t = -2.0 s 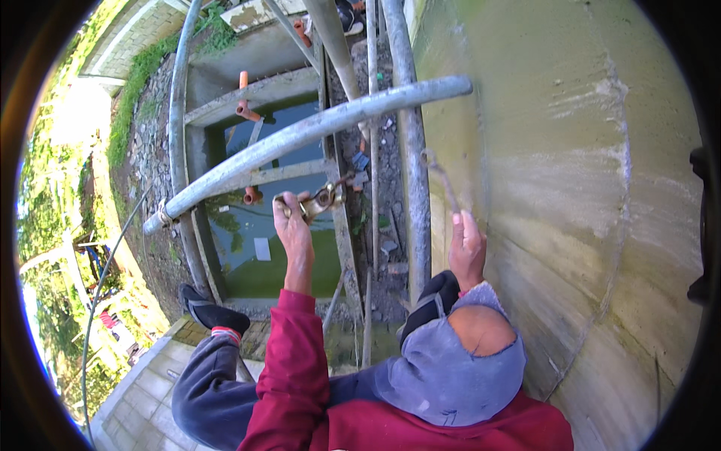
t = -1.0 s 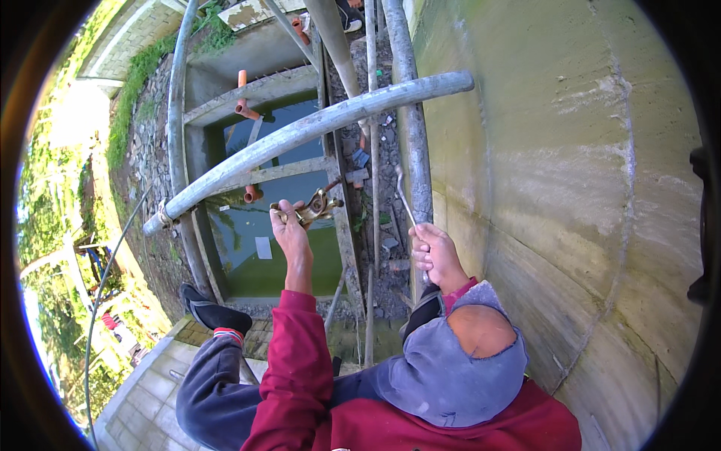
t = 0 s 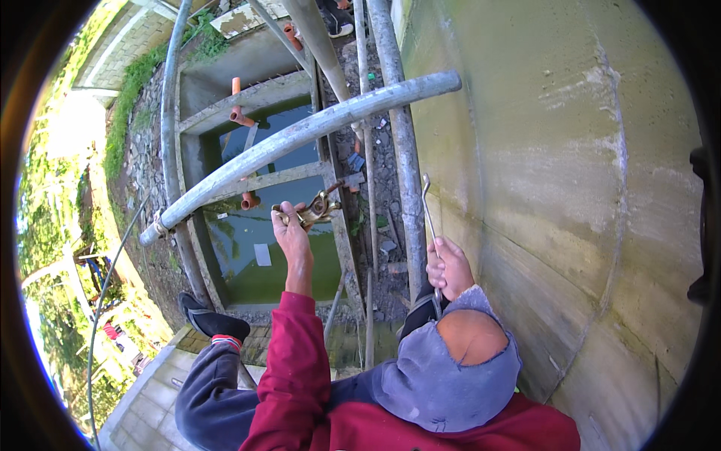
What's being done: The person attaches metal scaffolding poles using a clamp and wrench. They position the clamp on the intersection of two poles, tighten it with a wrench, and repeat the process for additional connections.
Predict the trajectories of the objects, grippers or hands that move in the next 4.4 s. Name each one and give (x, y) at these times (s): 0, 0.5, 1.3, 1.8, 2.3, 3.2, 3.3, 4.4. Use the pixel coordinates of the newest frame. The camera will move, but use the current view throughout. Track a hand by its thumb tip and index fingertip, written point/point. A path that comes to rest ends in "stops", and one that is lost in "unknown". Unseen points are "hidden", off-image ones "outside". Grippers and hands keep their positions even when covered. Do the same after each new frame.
brass-coloured scaffold clamp: (312, 209) (319, 209) (375, 173) (401, 170) (399, 172) (402, 177) stops
metal ring wrench: (433, 237) (445, 211) (424, 164) (451, 162) (455, 161) (418, 161) (417, 160) (451, 123)
left hand: (283, 201)/(292, 205) (288, 201)/(297, 206) (340, 161)/(349, 164) (386, 161)/(380, 162) (395, 173)/(386, 164) (396, 181)/(382, 189) (396, 182)/(380, 191) (424, 189)/(398, 200)
right hand: (433, 245)/(427, 256) (440, 218)/(434, 228) (403, 181)/(410, 166) (427, 174)/(431, 166) (436, 169)/(437, 164) (426, 162)/(419, 175) (424, 162)/(418, 175) (429, 115)/(434, 129)

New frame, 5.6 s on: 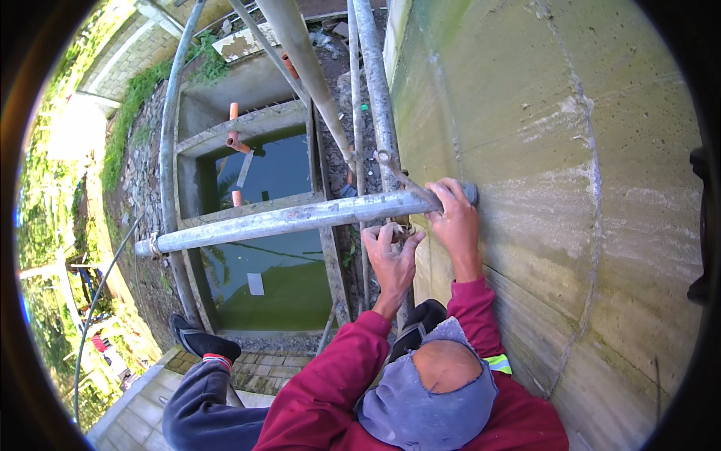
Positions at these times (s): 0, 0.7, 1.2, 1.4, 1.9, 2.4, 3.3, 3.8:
brass-coloured scaffold clamp: (400, 228) (402, 217) (398, 207) (397, 204) (401, 206) (404, 203) (406, 216) (397, 214)
metal ring wrench: (415, 187) (424, 198) (430, 197) (433, 206) (434, 212) (427, 249) (413, 211) (403, 245)
left hand: (421, 237)/(399, 230) (413, 226)/(390, 216) (397, 175)/(384, 159) (399, 177)/(393, 164) (409, 203)/(398, 186) (409, 201)/(398, 185) (410, 199)/(402, 191) (408, 206)/(401, 191)
right hand: (430, 212)/(432, 186) (426, 218)/(437, 190) (434, 215)/(445, 190) (415, 216)/(427, 203) (419, 221)/(424, 213) (422, 252)/(422, 259) (413, 204)/(400, 205) (405, 197)/(395, 198)

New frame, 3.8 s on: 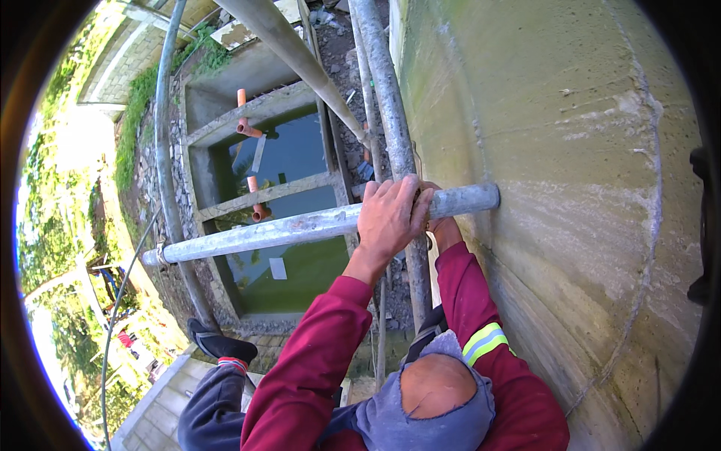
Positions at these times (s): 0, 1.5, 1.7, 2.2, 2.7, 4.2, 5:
metal ring wrench: (428, 235) (439, 179) (430, 181) (437, 180) (440, 181) (440, 178) (448, 177)

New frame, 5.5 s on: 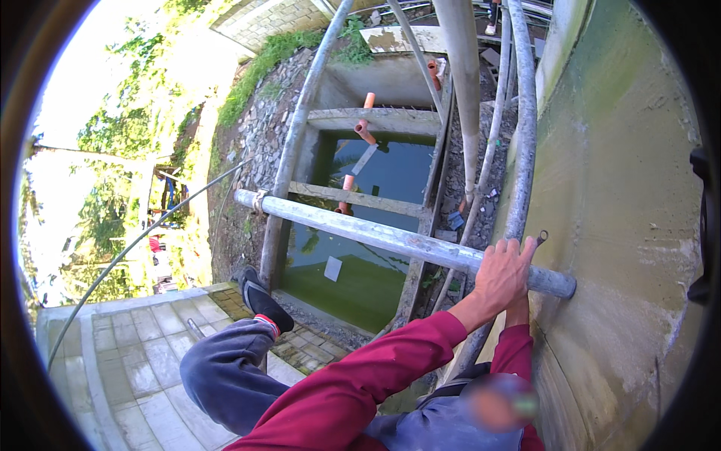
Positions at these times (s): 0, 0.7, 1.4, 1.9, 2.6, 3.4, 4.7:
metal ring wrench: (534, 248) (535, 242) (520, 254) stops
short galvanized scaffold pole: (394, 240) (395, 239) (401, 243) (400, 245) (409, 244) (404, 243) (402, 243)
left hand: (523, 269)/(526, 244) (521, 266)/(525, 239) (486, 237)/(471, 226) (481, 238)/(467, 231) (488, 238)/(475, 232) (485, 240)/(472, 232) (485, 239)/(470, 235)

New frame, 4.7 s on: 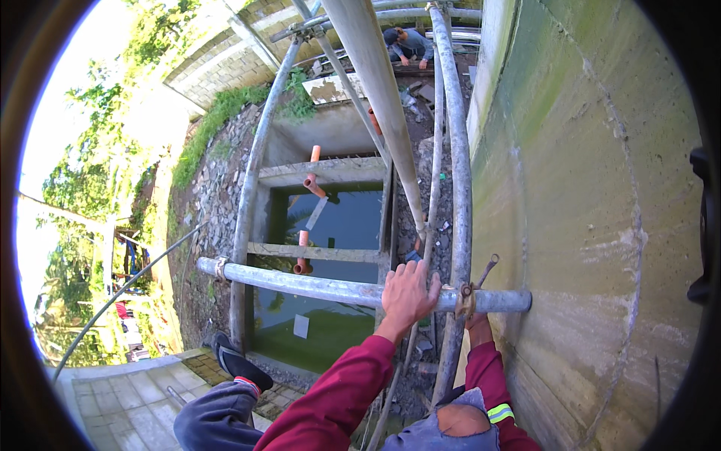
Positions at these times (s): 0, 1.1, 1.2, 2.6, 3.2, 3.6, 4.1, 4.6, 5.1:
metal ring wrench: (481, 281) (477, 277) (481, 279) hidden (481, 287) (467, 281) (466, 283) (472, 283) (475, 287)
short galvanized scaffold pole: (358, 293) (377, 294) (381, 293) (369, 294) stops
left hand: (435, 276)/(420, 275) (456, 287)/(445, 272) (472, 289)/(461, 273) (417, 318)/(414, 320) (401, 330)/(398, 331) (391, 345)/(388, 345) (390, 350)/(387, 349) stops
right hand: (475, 284)/(463, 285) (470, 281)/(458, 282) (473, 281)/(461, 282) (449, 324)/(453, 311) (478, 290)/(466, 289) (467, 284)/(456, 286) stops

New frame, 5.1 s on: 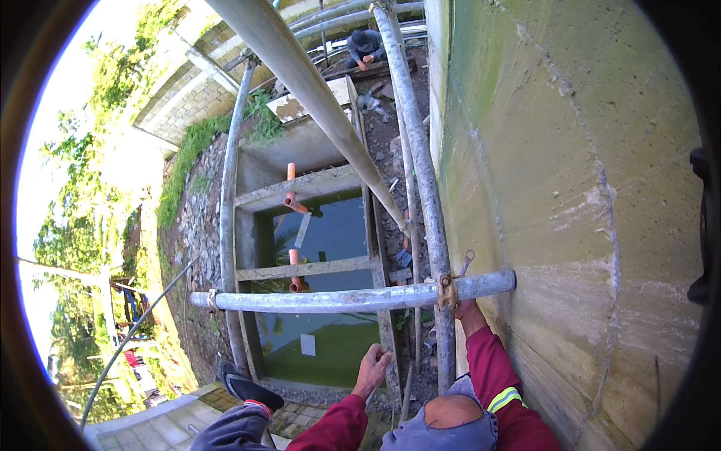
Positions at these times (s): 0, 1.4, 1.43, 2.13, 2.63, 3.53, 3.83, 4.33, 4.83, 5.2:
metal ring wrench: (462, 274) (462, 331) (465, 328) (464, 328) (429, 328) (438, 331) (437, 330) (432, 328) hidden hidden
left hand: (389, 353)/(386, 354) (434, 290)/(439, 285) (435, 290)/(440, 285) (397, 326)/(394, 323) (428, 340)/(425, 336) (392, 326)/(389, 321) (362, 272)/(355, 268) (376, 268)/(369, 267) stops
right hand: (455, 273)/(444, 277) (457, 307)/(451, 303) (459, 307)/(453, 303) (459, 303)/(455, 305) (447, 305)/(440, 307) (446, 302)/(441, 299) (442, 305)/(439, 301) (436, 308)/(435, 300) (442, 306)/(438, 300) (458, 297)/(457, 295)

